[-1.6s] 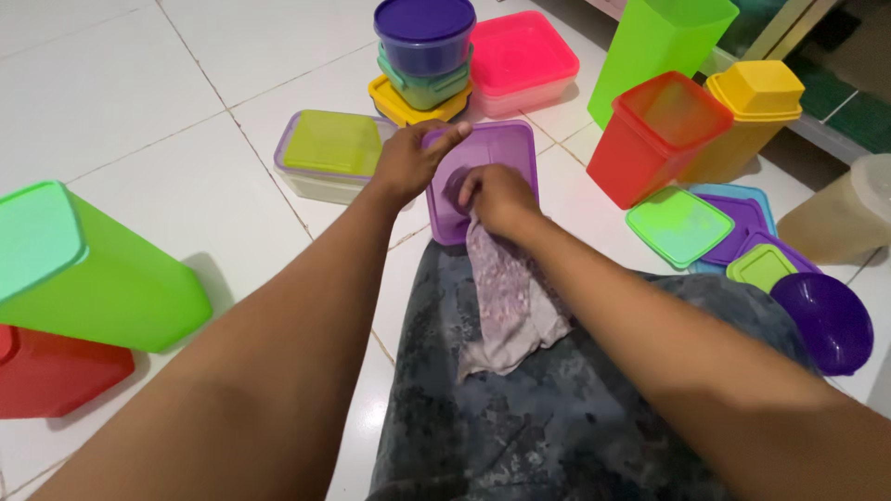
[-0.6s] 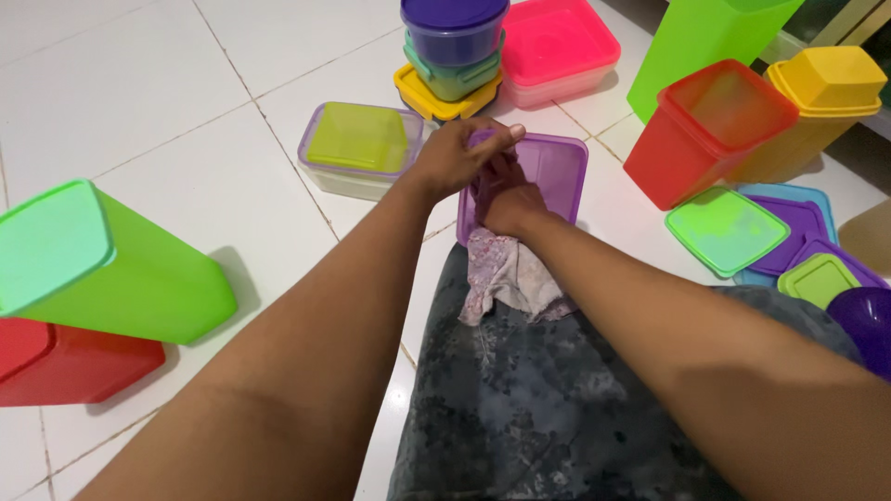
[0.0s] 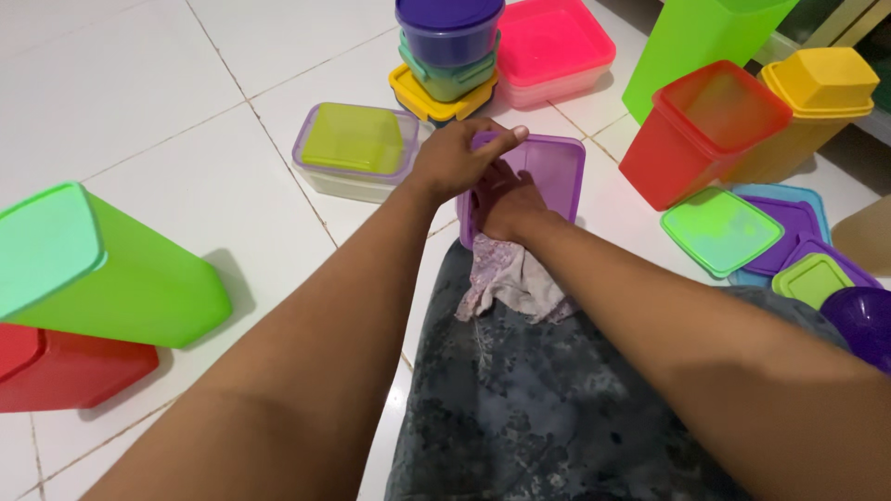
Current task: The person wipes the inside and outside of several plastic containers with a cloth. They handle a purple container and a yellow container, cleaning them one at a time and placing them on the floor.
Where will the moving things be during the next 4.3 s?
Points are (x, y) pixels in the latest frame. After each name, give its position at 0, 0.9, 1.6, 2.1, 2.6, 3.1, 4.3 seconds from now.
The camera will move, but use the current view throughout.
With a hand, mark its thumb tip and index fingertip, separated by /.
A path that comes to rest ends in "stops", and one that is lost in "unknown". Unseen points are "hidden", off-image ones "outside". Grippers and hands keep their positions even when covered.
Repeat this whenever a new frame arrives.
right hand: (477, 204)/(474, 180) (496, 203)/(515, 156) (466, 206)/(465, 182) (483, 199)/(484, 184) (482, 203)/(491, 178) (479, 216)/(478, 191) (466, 210)/(473, 186)

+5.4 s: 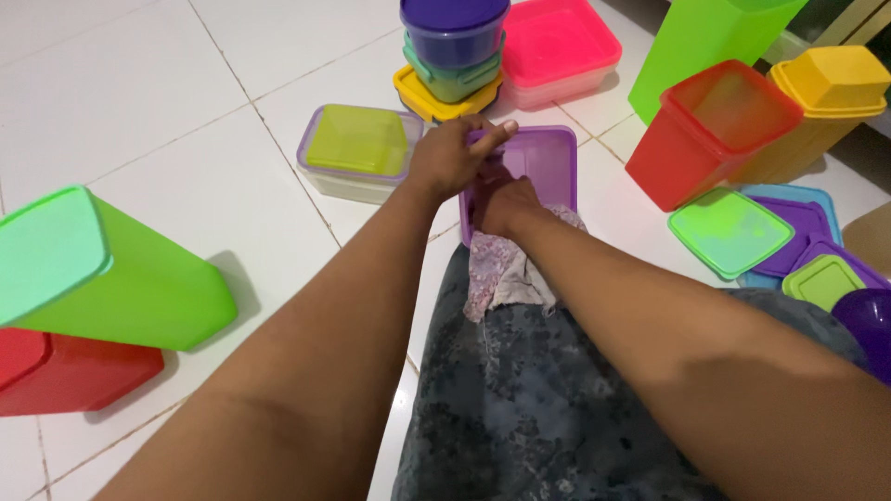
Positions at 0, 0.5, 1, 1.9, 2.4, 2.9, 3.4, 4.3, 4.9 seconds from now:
translucent purple container: (523, 181) (518, 180) (523, 181) (509, 178) (504, 185) (521, 192) (527, 188) (521, 174) (529, 177)
pale purple patterned cloth: (503, 271) (503, 267) (507, 268) (496, 267) (567, 282) (514, 275) (502, 261) (530, 268) (503, 250)
left hand: (513, 130)/(494, 141) (510, 128)/(489, 139) (507, 132)/(489, 148) (495, 131)/(478, 139) (494, 134)/(479, 145) (510, 143)/(492, 148) (519, 143)/(502, 156) (509, 131)/(490, 143) (519, 135)/(500, 148)
right hand: (476, 214)/(470, 181) (485, 207)/(502, 195) (478, 206)/(486, 170) (467, 209)/(466, 195) (539, 223)/(509, 204) (485, 222)/(489, 215) (474, 197)/(459, 183) (504, 221)/(505, 193) (505, 171)/(499, 166)

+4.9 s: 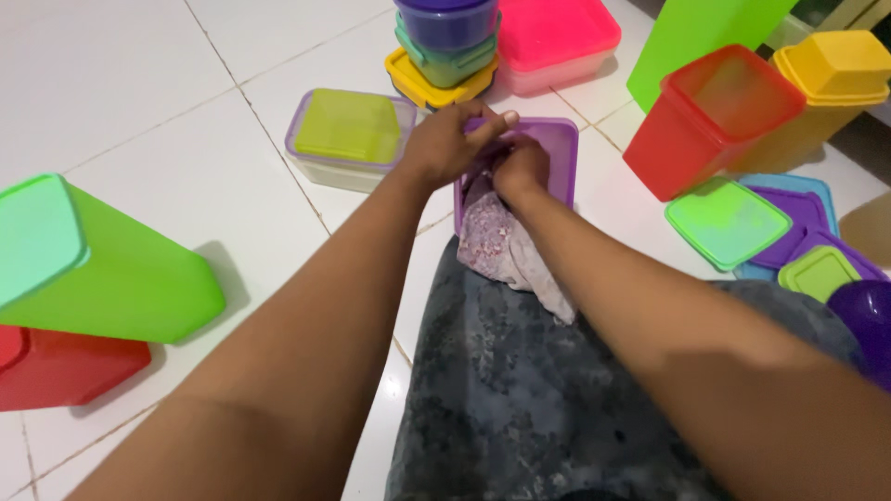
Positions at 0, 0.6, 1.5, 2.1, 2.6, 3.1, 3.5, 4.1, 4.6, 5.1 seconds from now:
translucent purple container: (526, 167) (521, 174) (530, 176) (523, 172) (525, 176) (525, 188) (530, 179) (529, 183) (528, 178) (521, 180)
pale purple patterned cloth: (498, 242) (504, 258) (511, 257) (511, 247) (508, 258) (609, 289) (523, 294) (508, 255) (512, 290) (618, 270)
left hand: (516, 123)/(497, 136) (511, 126)/(491, 133) (530, 129)/(506, 141) (518, 125)/(498, 135) (527, 130)/(501, 133) (529, 129)/(504, 132) (529, 134)/(505, 131) (526, 141)/(506, 141) (531, 132)/(505, 130) (519, 120)/(490, 128)
right hand: (502, 160)/(495, 155) (470, 214)/(468, 204) (474, 199)/(463, 176) (492, 207)/(495, 190) (472, 211)/(467, 198) (616, 231)/(617, 215) (489, 222)/(485, 213) (477, 202)/(482, 193) (483, 224)/(477, 217) (633, 206)/(659, 165)

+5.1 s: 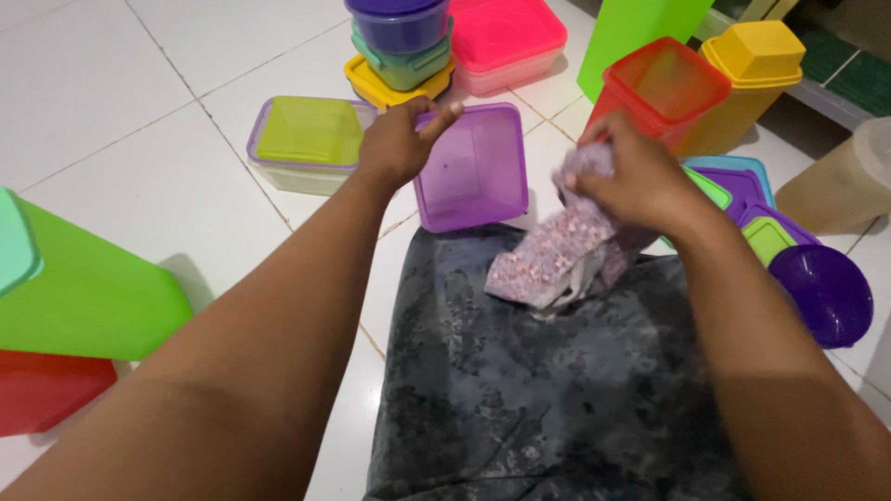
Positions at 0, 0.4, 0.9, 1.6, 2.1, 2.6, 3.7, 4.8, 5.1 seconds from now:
translucent purple container: (471, 167) (473, 159) (483, 171) (461, 170) (466, 159) (369, 161) (186, 248) (202, 248) (202, 248)
pale purple patterned cloth: (564, 244) (541, 232) (482, 244) (541, 187) (525, 201) (448, 177) (244, 232) (465, 155) (596, 148)
left hand: (461, 109)/(437, 120) (462, 111)/(441, 119) (481, 118)/(459, 122) (468, 112)/(446, 114) (454, 100)/(434, 110) (292, 125)/(309, 163) (130, 273)/(119, 281) (474, 176)/(448, 122) (602, 170)/(590, 118)
right hand: (571, 182)/(591, 143) (446, 216)/(445, 198) (460, 204)/(457, 199) (563, 112)/(574, 84) (522, 190)/(539, 171) (415, 151)/(414, 142) (212, 216)/(237, 172) (490, 105)/(483, 123) (687, 146)/(684, 155)

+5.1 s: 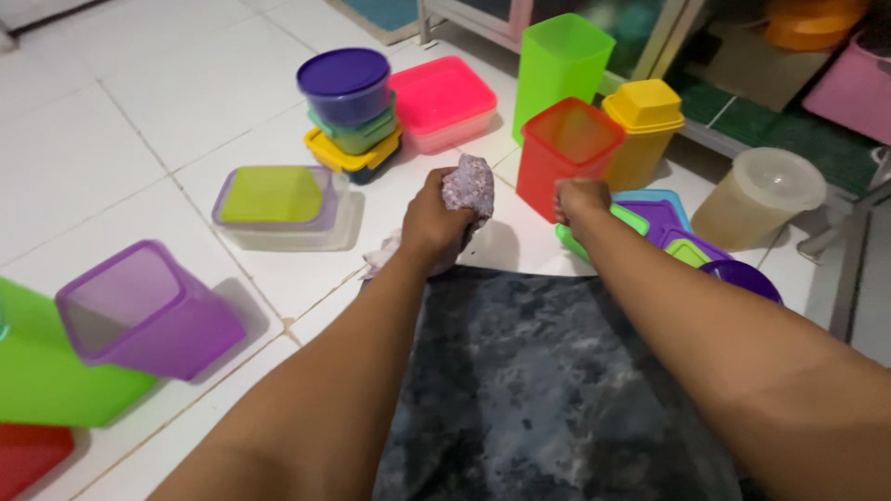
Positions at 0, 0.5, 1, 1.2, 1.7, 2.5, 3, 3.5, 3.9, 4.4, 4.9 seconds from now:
pale purple patterned cloth: (464, 199) (507, 209) (496, 220) (492, 222) (490, 222) (405, 235) (354, 285) (365, 293) (371, 286) (390, 212) (338, 239)
purple square lid: (654, 220) (654, 220) (654, 220) (629, 215) (639, 202) (435, 155) (325, 217) (338, 219) (357, 215) (315, 237) (351, 277)
bright green rectangular lid: (613, 227) (589, 226) (550, 254) stops
left hand: (470, 216)/(455, 176) (515, 217)/(496, 178) (506, 227)/(487, 189) (501, 231)/(482, 191) (501, 229)/(481, 191) (388, 208)/(373, 200) (304, 232)/(317, 229) (297, 236)/(327, 239) (307, 230)/(336, 237) (277, 233)/(275, 221) (307, 231)/(320, 223)
right hand: (559, 184)/(559, 192) (619, 230)/(633, 228) (613, 240)/(619, 240) (611, 263)/(621, 245) (612, 233)/(635, 225) (417, 207)/(429, 203) (330, 257)/(352, 235) (337, 275)/(389, 220) (360, 266)/(373, 240) (395, 186)/(422, 171) (328, 205)/(334, 186)

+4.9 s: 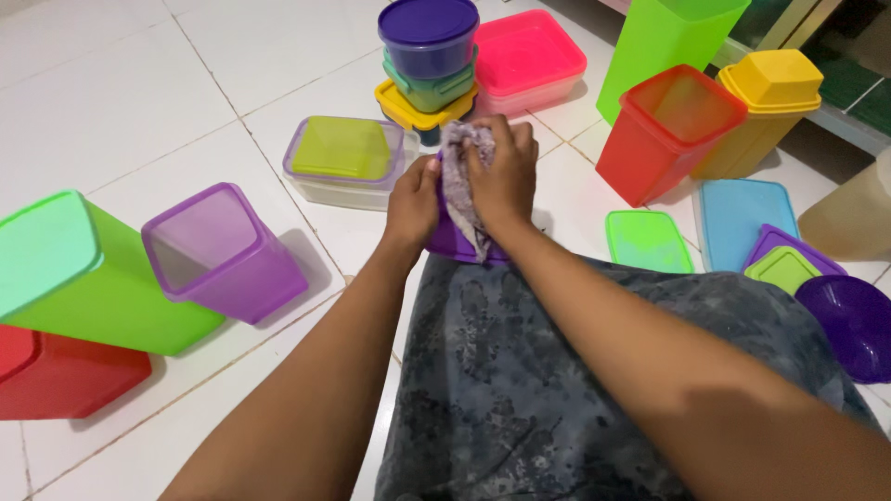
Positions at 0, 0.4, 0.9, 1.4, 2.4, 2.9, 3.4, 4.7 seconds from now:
pale purple patterned cloth: (466, 181) (456, 194) (451, 198) (463, 199) (474, 207) (513, 200) (510, 208) (477, 196)
purple square lid: (452, 223) (442, 225) (436, 216) (442, 206) (450, 207) (466, 201) (463, 216) (458, 203)
left hand: (430, 167)/(441, 161) (419, 172)/(437, 175) (421, 168)/(437, 172) (423, 166)/(439, 169) (425, 172)/(434, 173) (432, 168)/(443, 167) (454, 160)/(458, 164) (428, 173)/(446, 163)
right hand: (464, 143)/(476, 123) (445, 196)/(451, 162) (445, 186)/(452, 162) (455, 172)/(461, 152) (476, 194)/(474, 166) (505, 150)/(521, 141) (503, 147)/(514, 139) (479, 187)/(473, 158)

